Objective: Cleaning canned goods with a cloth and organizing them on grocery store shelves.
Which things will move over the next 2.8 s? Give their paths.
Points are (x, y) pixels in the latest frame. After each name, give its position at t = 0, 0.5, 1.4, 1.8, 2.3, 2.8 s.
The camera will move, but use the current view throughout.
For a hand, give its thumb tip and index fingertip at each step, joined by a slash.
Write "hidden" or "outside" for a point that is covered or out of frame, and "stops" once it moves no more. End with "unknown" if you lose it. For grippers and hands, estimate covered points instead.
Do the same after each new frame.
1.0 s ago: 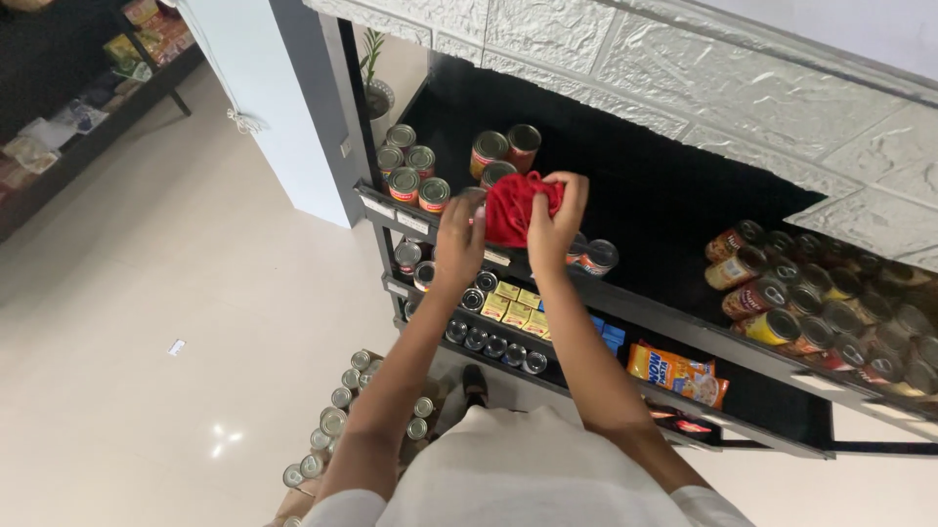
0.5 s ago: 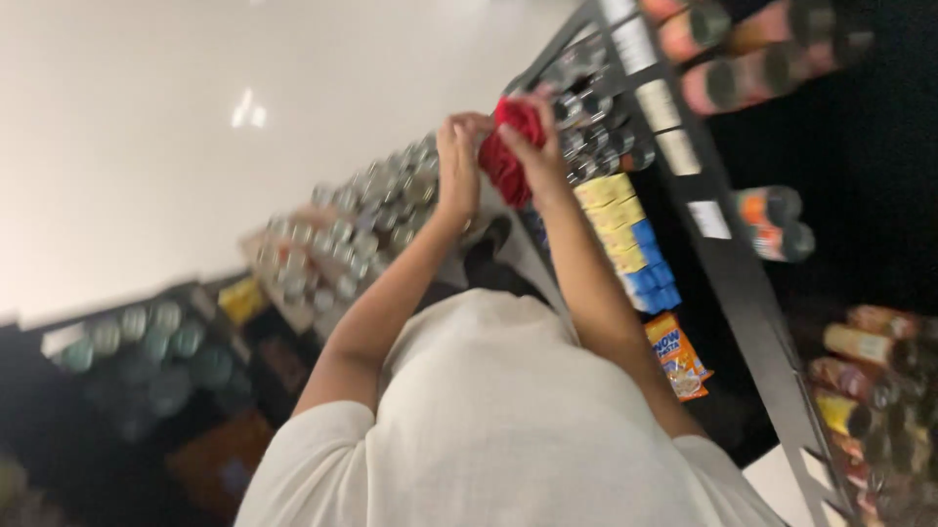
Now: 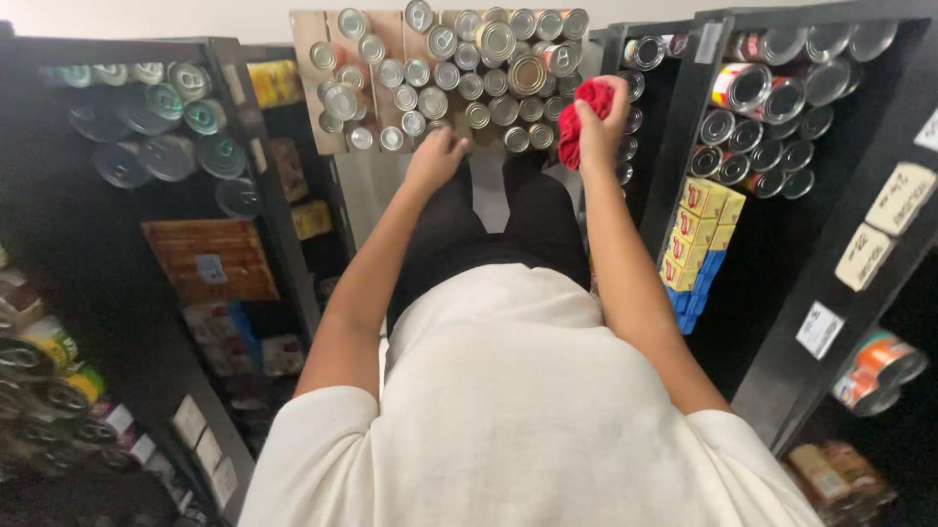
red cloth: (583, 120) (499, 77) (600, 28) (568, 60) (625, 160) (487, 150)
yellow-labeled can: (495, 42) (495, 42) (521, 89) (527, 103) (535, 125) (473, 23)
left hand: (464, 143)/(451, 144) (441, 140)/(428, 136) (527, 126)/(519, 74) (544, 129)/(534, 64) (525, 156)/(573, 149) (431, 75)/(499, 80)
right hand: (582, 108)/(596, 84) (490, 78)/(507, 13) outside (544, 60)/(571, 61) (620, 161)/(605, 155) (457, 180)/(434, 162)

